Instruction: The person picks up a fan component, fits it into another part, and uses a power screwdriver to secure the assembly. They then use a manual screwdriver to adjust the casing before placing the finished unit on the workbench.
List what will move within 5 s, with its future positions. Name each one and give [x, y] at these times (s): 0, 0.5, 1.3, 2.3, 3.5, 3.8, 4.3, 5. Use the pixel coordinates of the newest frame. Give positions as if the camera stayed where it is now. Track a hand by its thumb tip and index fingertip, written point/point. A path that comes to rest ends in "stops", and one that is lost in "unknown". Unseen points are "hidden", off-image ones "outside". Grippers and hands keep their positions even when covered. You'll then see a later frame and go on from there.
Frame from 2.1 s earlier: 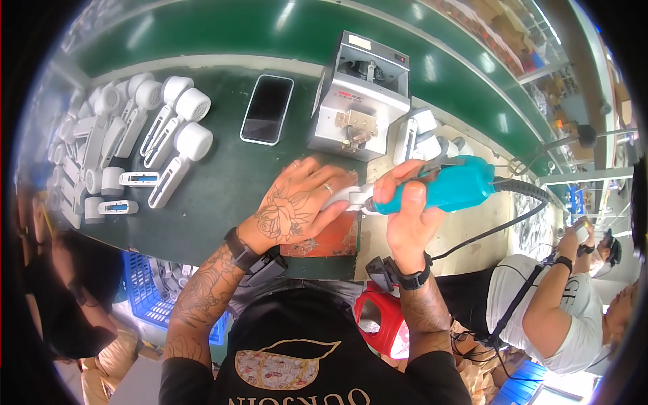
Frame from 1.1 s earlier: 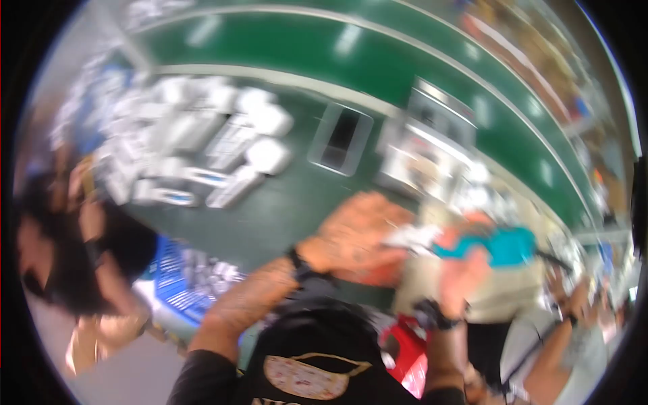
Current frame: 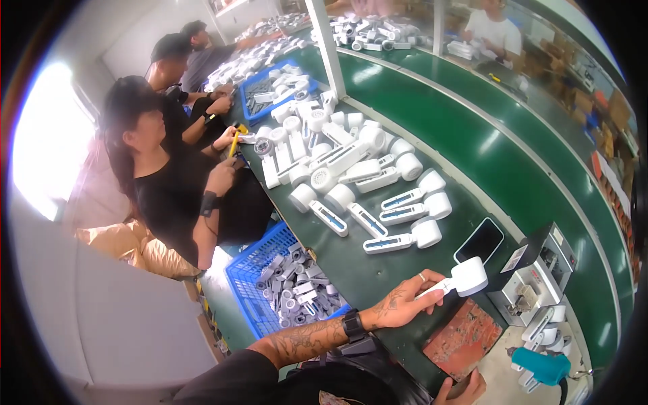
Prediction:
green-handled manual screwdriver: hidden hidden [452, 359] [447, 350] [452, 351] [449, 347] [442, 347] [435, 343]
white handheld fan: [456, 282] [452, 282] [451, 283] [442, 284] [441, 280] stops
left hand: [439, 291]/[445, 284] [434, 298]/[441, 285] [436, 303]/[440, 281] [428, 299]/[432, 276] stops
right hand: [450, 377]/[478, 368] [474, 392]/[481, 386] [449, 369]/[459, 358] [434, 351]/[451, 344] [445, 349]/[453, 342] [443, 348]/[450, 341] [428, 347]/[447, 341] [425, 342]/[438, 337]

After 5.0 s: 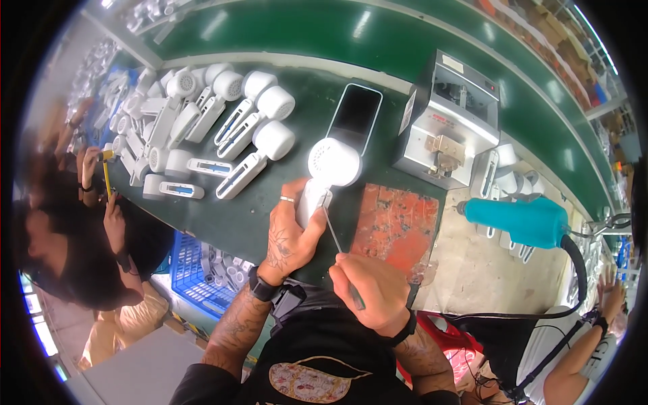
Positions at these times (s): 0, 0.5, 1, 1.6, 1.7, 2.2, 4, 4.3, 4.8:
teal power screwdriver: [516, 219] [516, 219] [516, 219] [516, 219] [516, 219] [525, 277] [516, 266] [506, 336] [501, 331]
green-handled manual screwdriver: [346, 266] [353, 273] [362, 281] [436, 264] stops
white handheld fan: [324, 179] [321, 180] [310, 180] [306, 186] [311, 187] [434, 232] [445, 228] [379, 210] [225, 122]
left hand: [320, 210]/[309, 183] [317, 211]/[308, 186] [305, 208]/[308, 181] [308, 203]/[312, 186] [314, 210]/[321, 195] [412, 238]/[434, 209] [421, 252]/[434, 224] [360, 237]/[355, 199] [217, 138]/[214, 115]
right hand: [338, 267]/[345, 258] [346, 276]/[353, 265] [356, 290]/[366, 278] [430, 267]/[468, 242] [458, 256]/[499, 230] [512, 274]/[510, 238] [502, 262]/[491, 230] [523, 351]/[501, 306] [487, 340]/[476, 292]

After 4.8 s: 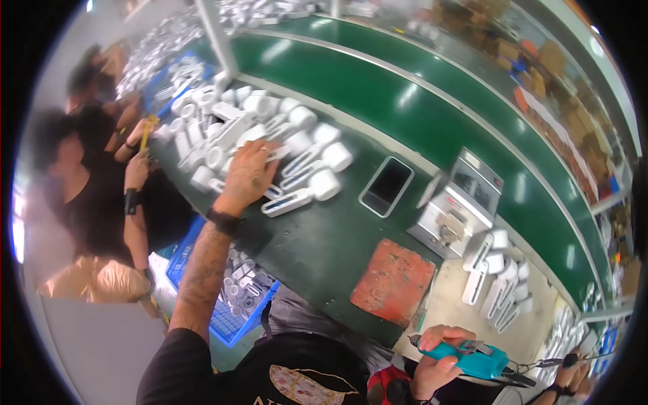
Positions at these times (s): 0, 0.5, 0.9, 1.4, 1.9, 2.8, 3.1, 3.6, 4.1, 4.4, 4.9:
teal power screwdriver: [466, 357] [451, 369] [447, 377] [470, 336] [514, 329] [502, 277] [493, 277] [497, 259] [496, 237] [497, 294] [492, 301]
white handheld fan: [486, 248] [486, 248] [491, 233] [496, 274] [426, 298] [427, 284] [427, 283] stops
left hand: [271, 163]/[276, 144] [476, 289]/[482, 277] [481, 242]/[480, 235] [482, 275]/[491, 252] [414, 290]/[418, 278] [411, 288]/[427, 265] unknown
right hand: [454, 364]/[450, 332] [442, 377]/[442, 337] [441, 384]/[447, 346] [468, 331]/[476, 310] [523, 332]/[498, 302] [484, 264]/[471, 247] [474, 263]/[462, 250] [478, 243]/[464, 241] [474, 219]/[464, 219] [477, 282]/[466, 264] [475, 288]/[463, 269]

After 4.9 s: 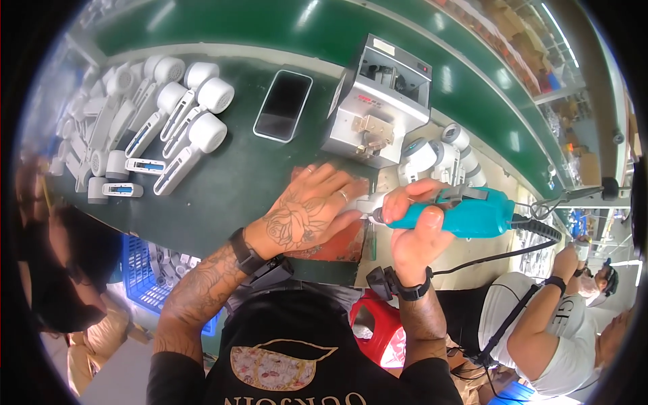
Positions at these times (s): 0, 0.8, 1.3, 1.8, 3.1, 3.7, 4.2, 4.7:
teal power screwdriver: [456, 215] [444, 210] [444, 293] [426, 283] [455, 294] [438, 241] [446, 268] [488, 220]
white handheld fan: [364, 205] [372, 207] [123, 139] [65, 115] hidden hidden hidden hidden
white handheld fan: [416, 160] [416, 160] [416, 160] [416, 160] [410, 167] [393, 201] [371, 218] [370, 220]
left hand: [352, 216]/[366, 186] [359, 218]/[364, 194] [131, 176]/[124, 160] [74, 120]/[64, 118] [417, 190]/[416, 163] [372, 221]/[391, 193] [354, 223]/[364, 199] [357, 229]/[360, 201]
right hand: [436, 215]/[412, 187] [432, 205]/[416, 195] [487, 316]/[450, 273] [444, 299]/[414, 255] [435, 305]/[425, 267] [414, 240]/[412, 216] [446, 286]/[432, 229] [506, 232]/[459, 186]

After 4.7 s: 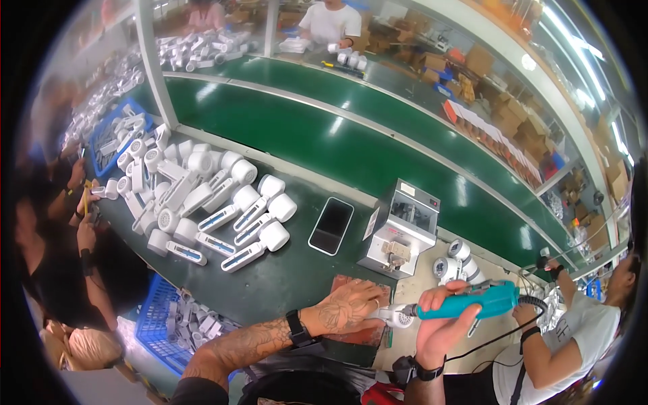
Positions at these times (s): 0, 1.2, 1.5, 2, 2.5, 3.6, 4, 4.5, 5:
teal power screwdriver: [471, 303] [457, 286] [450, 289] [446, 288] [458, 261] [443, 302] [443, 307] [453, 333] [445, 332]
white handheld fan: [390, 316] [391, 308] [388, 309] [386, 307] [391, 307] [385, 301] [388, 310] [377, 325] [154, 212]
left hand: [380, 322]/[384, 301] [383, 319]/[391, 295] [382, 320]/[389, 296] [380, 319]/[387, 296] [380, 317]/[386, 295] [373, 312]/[382, 294] [383, 317]/[387, 293] [363, 324]/[369, 310] [157, 223]/[148, 216]
right hand: [483, 308]/[451, 285] [444, 284]/[428, 271] [436, 290]/[422, 276] [433, 290]/[420, 280] [438, 255]/[425, 249] [427, 303]/[416, 291] [437, 302]/[423, 299] [474, 327]/[470, 323] [454, 327]/[448, 315]

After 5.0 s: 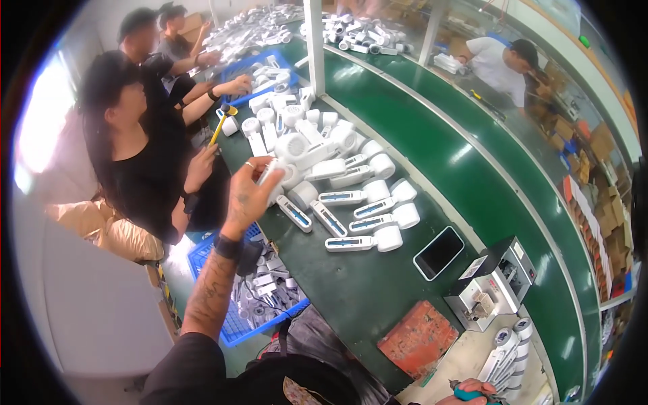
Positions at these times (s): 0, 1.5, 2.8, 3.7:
teal power screwdriver: [474, 396] outside outside [535, 337]
white handheld fan: [499, 351] hidden [470, 358] [437, 358]
left hand: [280, 173]/[272, 163] [447, 301]/[466, 282] [457, 367]/[475, 357] [429, 358]/[444, 342]
right hand: [484, 395]/[485, 382] [464, 400]/[474, 385] outside/[484, 392] [528, 331]/[521, 311]

